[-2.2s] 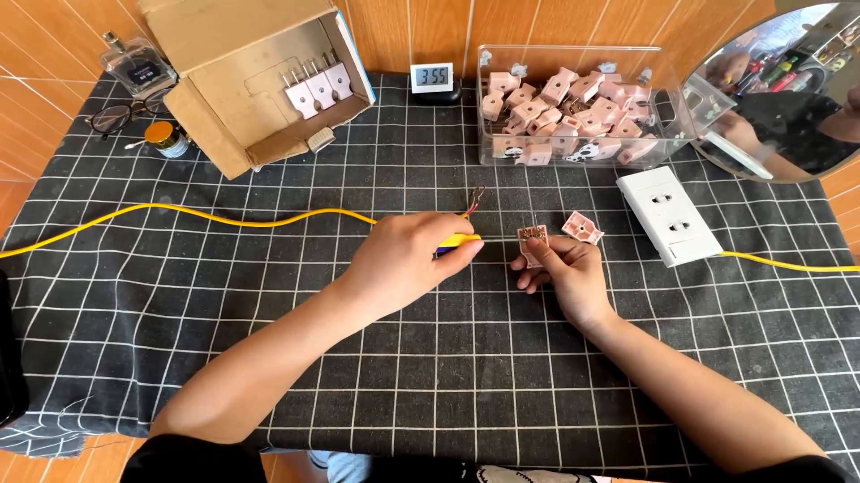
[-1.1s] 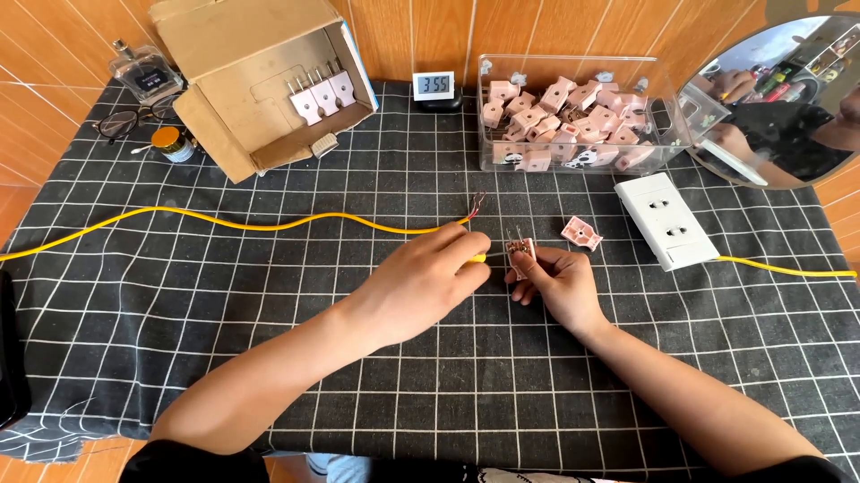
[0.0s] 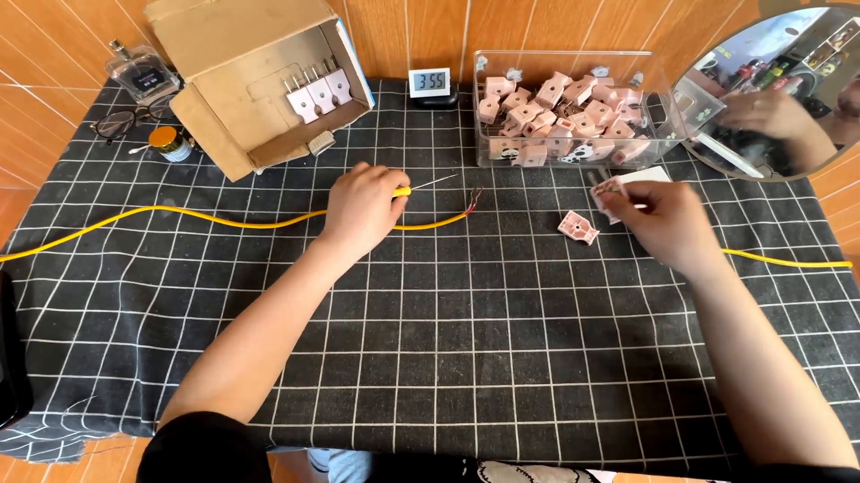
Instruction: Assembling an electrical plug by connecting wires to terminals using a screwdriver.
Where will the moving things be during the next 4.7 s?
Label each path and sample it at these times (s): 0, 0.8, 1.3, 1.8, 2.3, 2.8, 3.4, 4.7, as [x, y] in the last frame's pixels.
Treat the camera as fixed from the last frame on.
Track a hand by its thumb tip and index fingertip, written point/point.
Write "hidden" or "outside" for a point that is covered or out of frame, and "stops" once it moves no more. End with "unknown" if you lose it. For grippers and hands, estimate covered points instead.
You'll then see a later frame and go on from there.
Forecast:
pink plug body with prongs: [610, 196] [530, 247] [533, 243] [526, 242] [527, 245] [509, 257] [535, 239] [539, 248]
pink plug cover: [578, 227] [496, 275] [486, 264] [496, 248] [496, 251] [505, 257] [533, 239] [538, 247]
left hand: [403, 198]/[405, 190] [498, 292]/[498, 269] [494, 281]/[493, 262] [492, 274]/[496, 226] [493, 276]/[494, 232] [498, 275]/[510, 238] [497, 271]/[502, 229] [496, 288]/[507, 269]
right hand: [604, 197]/[601, 199] [526, 244]/[512, 249] [531, 235]/[516, 243] [532, 236]/[514, 243] [525, 240]/[512, 240] [528, 245]/[496, 239] [527, 240]/[531, 233] [539, 243]/[523, 237]

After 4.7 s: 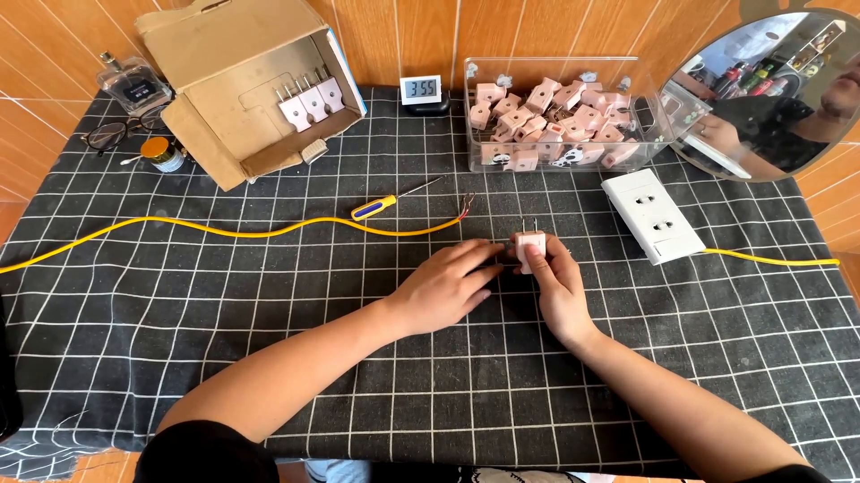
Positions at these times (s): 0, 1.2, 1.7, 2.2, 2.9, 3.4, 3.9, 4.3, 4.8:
yellow and blue screwdriver: [390, 200] [390, 200] [390, 200] [390, 200] [423, 171] [464, 244] [464, 247] [477, 263] [477, 250]
pink plug body with prongs: [531, 250] [514, 249] [501, 257] [493, 262] [527, 231] [523, 234] [521, 234] [516, 238] [514, 239]
pink plug cover: [531, 248] [514, 247] [501, 256] [493, 261] [527, 230] [523, 233] [520, 234] [514, 238] [512, 239]
left hand: [489, 290]/[500, 271] [464, 274]/[471, 274] [484, 263]/[490, 255] [490, 274]/[489, 252] [417, 182]/[413, 160] [464, 247]/[466, 242] [466, 249]/[459, 249] [478, 279]/[487, 268] [474, 269]/[475, 255]
right hand: [531, 245]/[515, 239] [506, 255]/[505, 238] [487, 271]/[489, 253] [484, 284]/[487, 260] [521, 239]/[519, 229] [516, 243]/[515, 233] [509, 244]/[513, 229] [502, 249]/[513, 234] [503, 251]/[511, 237]

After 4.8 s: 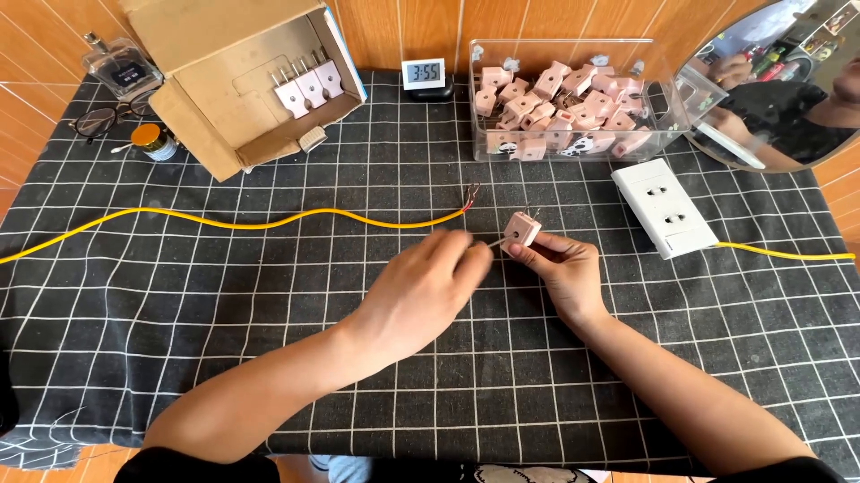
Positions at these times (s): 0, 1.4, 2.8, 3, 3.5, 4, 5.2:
pink plug body with prongs: [521, 232] [521, 231] [555, 209] [569, 204] [561, 206] [546, 226] [536, 227]
pink plug cover: [519, 232] [518, 231] [549, 209] [563, 204] [554, 206] [540, 227] [530, 228]
left hand: [481, 267]/[482, 252] [474, 248]/[475, 249] [483, 254]/[495, 235] [474, 225]/[499, 251] [488, 258]/[493, 235] [474, 264]/[483, 255] [469, 267]/[481, 251]
right hand: [510, 245]/[518, 230] [507, 245]/[514, 230] [549, 215]/[555, 203] [555, 216]/[571, 197] [546, 217]/[560, 204] [531, 237]/[542, 229] [528, 238]/[534, 230]

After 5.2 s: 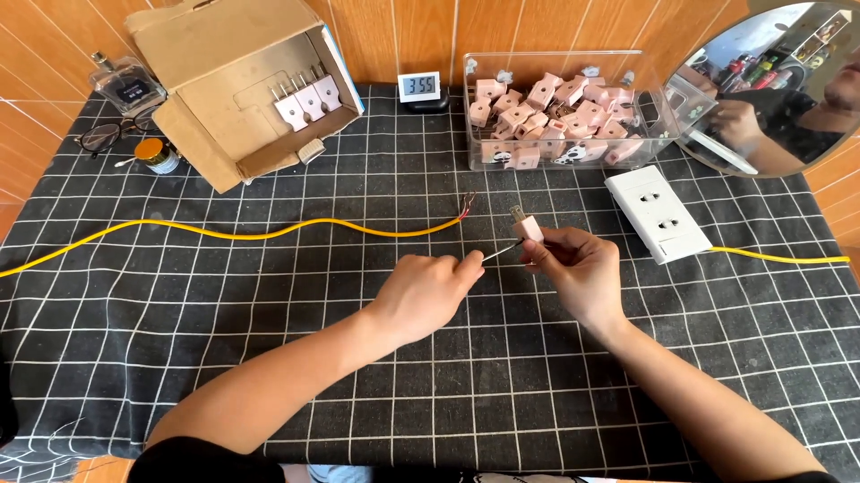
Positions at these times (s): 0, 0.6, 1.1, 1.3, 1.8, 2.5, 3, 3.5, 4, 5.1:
yellow and blue screwdriver: [481, 260] [470, 266] [483, 258] [482, 262] [466, 231] [489, 262] [487, 261] [476, 248] [475, 250] [459, 268]
pink plug body with prongs: [529, 232] [539, 224] [526, 234] [517, 242] [553, 207] [565, 210] [566, 210] [546, 212] [554, 208] [493, 258]
pink plug cover: [524, 233] [534, 226] [520, 235] [513, 244] [551, 207] [565, 210] [565, 211] [541, 213] [549, 208] [493, 258]
left hand: [465, 272]/[476, 257] [479, 251]/[497, 277] [456, 271]/[477, 253] [452, 274]/[478, 254] [470, 255]/[473, 232] [486, 269]/[497, 264] [480, 255]/[504, 272] [479, 250]/[489, 249] [477, 261]/[479, 242] [484, 273]/[486, 243]
right hand: [522, 244]/[528, 236] [526, 242]/[539, 220] [522, 238]/[524, 233] [515, 247]/[521, 242] [560, 205]/[554, 209] [578, 216]/[559, 202] [577, 220]/[566, 211] [546, 226]/[550, 216] [553, 216]/[557, 208] [522, 250]/[500, 245]

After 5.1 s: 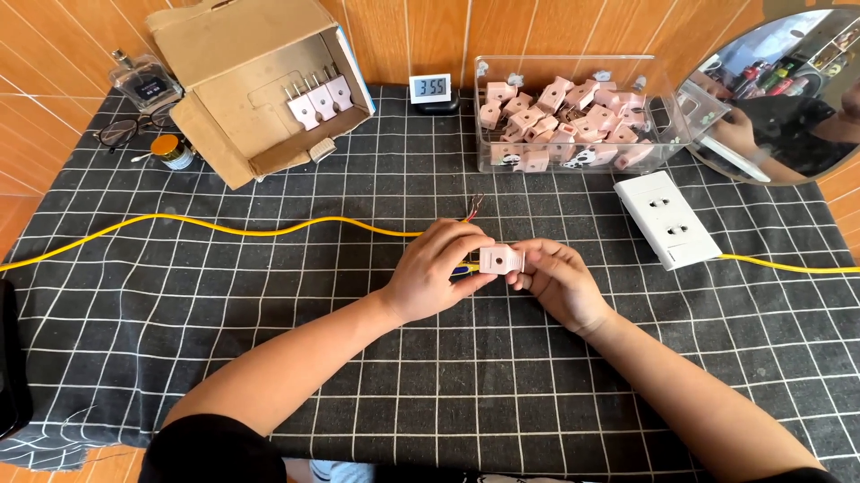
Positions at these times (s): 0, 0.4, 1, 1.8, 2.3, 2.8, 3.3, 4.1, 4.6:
pink plug body with prongs: [501, 259] [502, 253] [504, 259] [495, 256] [506, 253] [506, 251] [498, 271] [278, 119] [284, 120]
left hand: [492, 273]/[495, 243] [490, 267]/[491, 232] [491, 269]/[492, 248] [485, 263]/[499, 243] [484, 265]/[491, 240] [491, 269]/[485, 250] [502, 277]/[503, 258] [281, 123]/[269, 103] [264, 123]/[260, 107]
right hand: [531, 252]/[508, 246] [525, 251]/[510, 248] [533, 249]/[496, 243] [504, 279]/[503, 241] [524, 252]/[514, 249] [526, 260]/[516, 240] [505, 289]/[500, 248] [502, 282]/[492, 270] [496, 287]/[486, 274]

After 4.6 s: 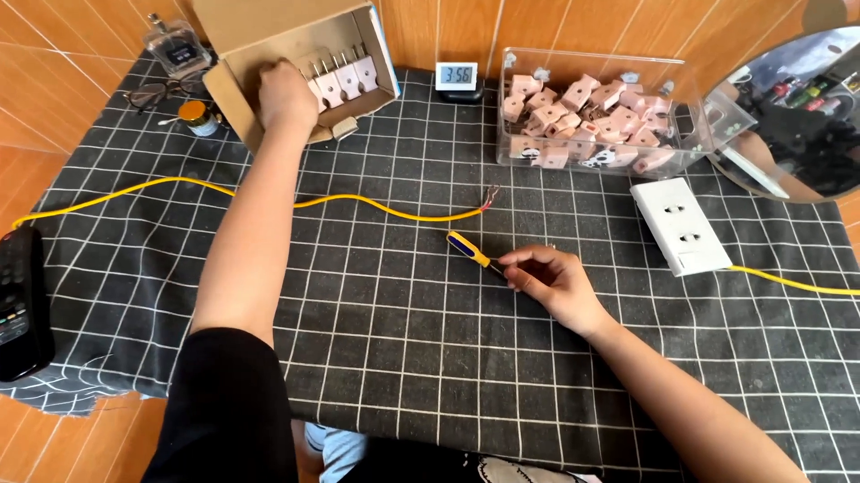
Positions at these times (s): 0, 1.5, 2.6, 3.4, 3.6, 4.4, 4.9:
yellow and blue screwdriver: [480, 258] [480, 258] hidden [477, 229] [482, 243] [491, 245] [493, 247]
pink two-prong plug: [512, 107] hidden [551, 262] [568, 225] [564, 228] [573, 237] [570, 237]
left hand: [294, 96]/[291, 80] [524, 113]/[533, 110] [534, 266]/[541, 254] [475, 228]/[479, 216] [483, 246]/[492, 233] [485, 247]/[497, 238] [481, 251]/[502, 243]
right hand: [509, 274]/[501, 262] [514, 270]/[505, 262] [563, 241]/[536, 271] [584, 223]/[556, 200] [581, 229]/[554, 205] [599, 231]/[566, 208] [589, 241]/[563, 213]

